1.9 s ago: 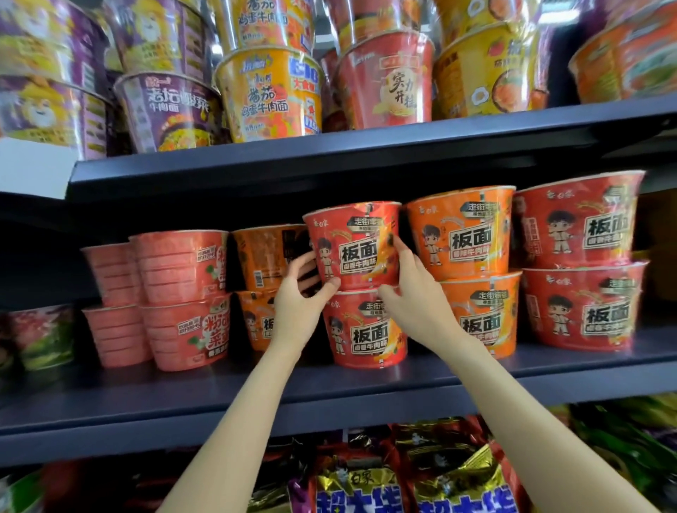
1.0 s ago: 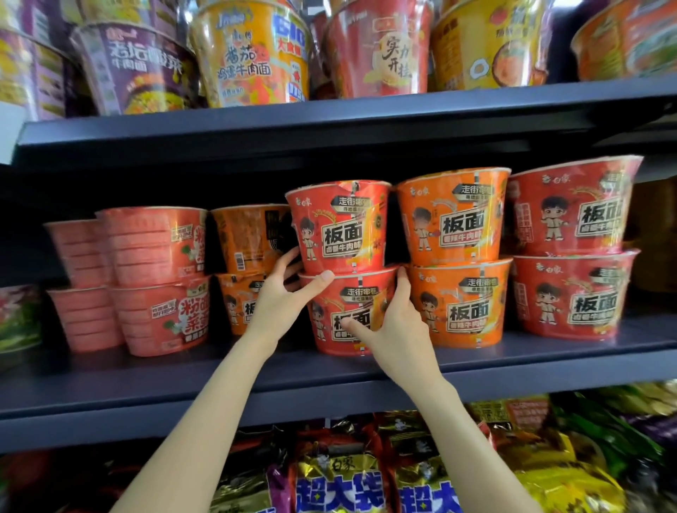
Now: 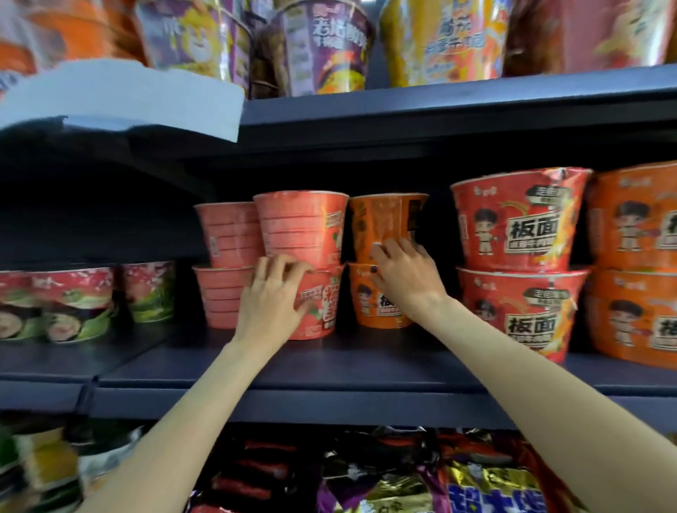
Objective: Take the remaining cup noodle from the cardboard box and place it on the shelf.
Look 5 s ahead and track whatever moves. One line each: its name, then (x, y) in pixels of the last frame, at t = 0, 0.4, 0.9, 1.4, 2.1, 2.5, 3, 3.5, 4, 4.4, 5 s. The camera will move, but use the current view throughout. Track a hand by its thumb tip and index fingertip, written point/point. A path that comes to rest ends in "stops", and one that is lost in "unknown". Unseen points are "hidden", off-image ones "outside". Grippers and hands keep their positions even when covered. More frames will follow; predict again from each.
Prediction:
orange noodle bowl: (387, 226) (386, 226) (389, 227) (397, 225) (395, 225) (395, 225) (400, 222) (393, 222) (397, 225) stops
orange noodle bowl: (383, 296) (383, 298) (388, 316) (399, 316) stops
left hand: (315, 308)/(305, 272) (308, 306)/(301, 273) (360, 299)/(327, 266) (385, 283)/(354, 264) (364, 243)/(370, 225) (379, 244)/(357, 222) (410, 258)/(351, 205) (416, 254)/(348, 203) (418, 258)/(348, 208) (424, 256)/(349, 208) (392, 262)/(347, 225)
right hand: (375, 274)/(378, 248) (377, 262)/(381, 257) (417, 313)/(435, 275) (413, 331)/(444, 271) (403, 227)/(443, 203) (421, 253)/(443, 216) (517, 219)/(522, 184) (549, 171)/(536, 163) (548, 166)/(547, 156) (531, 185)/(540, 163) (523, 232)/(524, 206)

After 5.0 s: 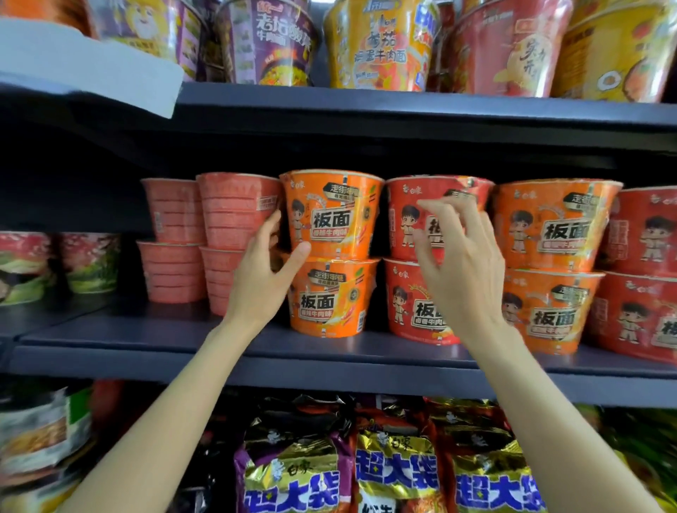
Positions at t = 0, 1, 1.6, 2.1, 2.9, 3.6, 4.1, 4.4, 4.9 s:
pink noodle bowl: (240, 210) (229, 212) (211, 210) (210, 210) (215, 206) (225, 209) stops
pink noodle bowl: (233, 281) (229, 285) (215, 289) stops
pink noodle bowl: (173, 210) (173, 210) (173, 210) (173, 210) (173, 210) (173, 210) (169, 210) (118, 206) (119, 206)
pink noodle bowl: (172, 272) (172, 272) (172, 272) (172, 272) (172, 272) (172, 272) (160, 274) (105, 284) (97, 284)
left hand: (312, 244)/(280, 209) (234, 261)/(201, 220) (188, 263)/(186, 233) (202, 257)/(197, 235) (196, 228)/(181, 202) (162, 227)/(158, 203) (144, 251)/(148, 244) (98, 250)/(104, 242) (68, 253)/(89, 249)
right hand: (421, 226)/(425, 204) (218, 280)/(242, 221) (220, 285)/(258, 240) (211, 302)/(234, 247) (211, 239)/(250, 195) (179, 254)/(184, 215) (138, 266)/(145, 224) (111, 278)/(136, 234) (83, 273)/(152, 245)

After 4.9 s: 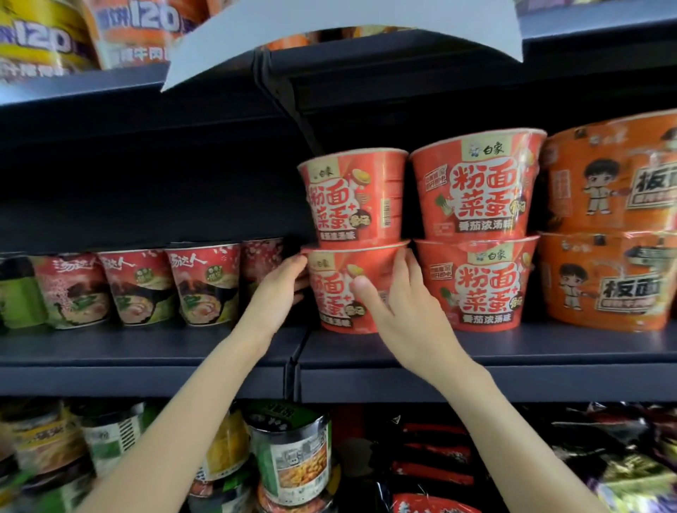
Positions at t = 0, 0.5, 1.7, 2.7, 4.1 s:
red and green noodle cup: (205, 283) (205, 283) (205, 283) (205, 283) (182, 290)
left hand: (306, 257)/(317, 251) (340, 273)/(305, 236) (334, 240)/(306, 225) (239, 292)/(243, 266) (170, 270)/(183, 246)
right hand: (357, 277)/(397, 239) (373, 276)/(402, 232) (355, 280)/(373, 223) (346, 301)/(341, 258) (186, 270)/(187, 246)

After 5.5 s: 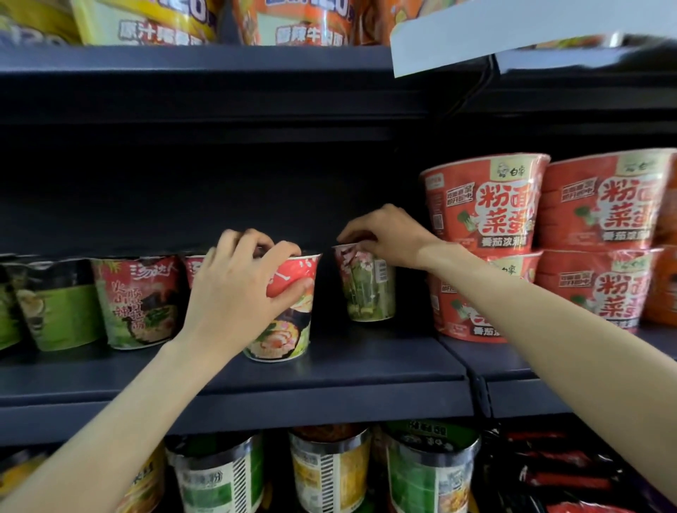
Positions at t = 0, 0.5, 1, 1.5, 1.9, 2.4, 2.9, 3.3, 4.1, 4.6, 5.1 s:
red and green noodle cup: (366, 281) (369, 289) (368, 287) (352, 286) (354, 279) (360, 277) (366, 278) (374, 274) stops
red and green noodle cup: (278, 307) (279, 307) (278, 307) (279, 305) (278, 305) (280, 306) (288, 304) (342, 297) (385, 294) stops
red and green noodle cup: (199, 286) (199, 286) (199, 286) (199, 286) (199, 286) (199, 286) (199, 286) (199, 286) (199, 286) (199, 286) (232, 296)
left hand: (305, 276)/(287, 252) (305, 276)/(286, 250) (303, 276)/(286, 250) (301, 277)/(283, 245) (301, 281)/(283, 241) (293, 305)/(276, 248) (302, 301)/(287, 248) (366, 288)/(346, 238) (391, 290)/(342, 235) (273, 280)/(263, 241) (227, 290)/(225, 240)
right hand: (361, 242)/(337, 233) (343, 260)/(343, 230) (344, 261)/(334, 233) (345, 299)/(322, 236) (362, 269)/(339, 239) (363, 263)/(337, 239) (371, 259)/(342, 237) (379, 322)/(384, 260) (390, 307)/(425, 249) (400, 299)/(395, 256) (272, 254)/(260, 224)

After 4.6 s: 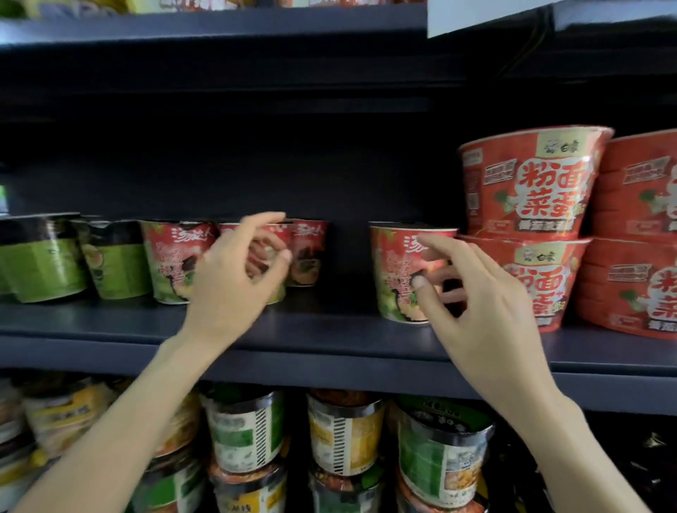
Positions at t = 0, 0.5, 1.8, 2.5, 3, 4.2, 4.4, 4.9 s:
red and green noodle cup: (255, 261) (251, 264) (245, 263) (272, 267) (319, 269) (306, 269) stops
red and green noodle cup: (178, 261) (178, 261) (178, 261) (178, 261) (178, 261) (157, 264) stops
red and green noodle cup: (305, 252) (305, 252) (332, 256) (327, 252) stops
green and black noodle cup: hidden hidden hidden hidden (232, 246) (232, 246) (232, 246) (247, 250)
left hand: (293, 251)/(286, 212) (253, 258)/(255, 211) (250, 256)/(252, 208) (259, 278)/(277, 214) (313, 279)/(328, 210) (156, 270)/(123, 209) (173, 264)/(145, 202) (176, 266)/(160, 218)
right hand: (415, 277)/(415, 234) (298, 227)/(288, 197) (319, 237)/(322, 212) (264, 285)/(302, 226) (316, 286)/(358, 232) (156, 279)/(192, 215) (221, 231)/(215, 196) (238, 225)/(249, 210)

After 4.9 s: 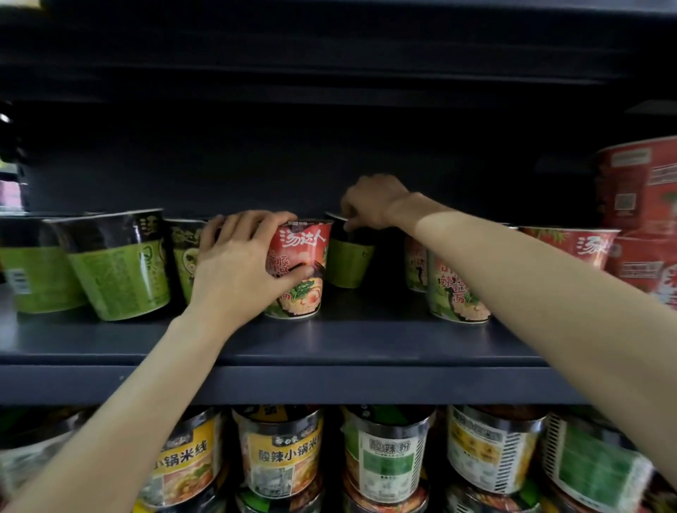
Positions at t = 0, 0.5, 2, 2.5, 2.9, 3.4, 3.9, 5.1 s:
red and green noodle cup: (293, 269) (292, 270) (293, 268) (293, 268) (294, 269) (293, 267) (369, 271) (377, 269)
green and black noodle cup: (350, 252) (347, 254) (363, 256) (365, 256) (366, 255) (373, 255) hidden hidden
left hand: (310, 271)/(286, 216) (312, 270)/(285, 219) (311, 267)/(286, 218) (310, 270)/(287, 214) (310, 270)/(288, 214) (295, 283)/(263, 224) (354, 285)/(336, 228) (225, 250)/(216, 209)
right hand: (342, 225)/(344, 209) (365, 227)/(358, 219) (362, 233)/(357, 205) (365, 268)/(350, 230) (377, 281)/(361, 240) (301, 301)/(329, 237) (368, 304)/(395, 240) (267, 225)/(253, 190)

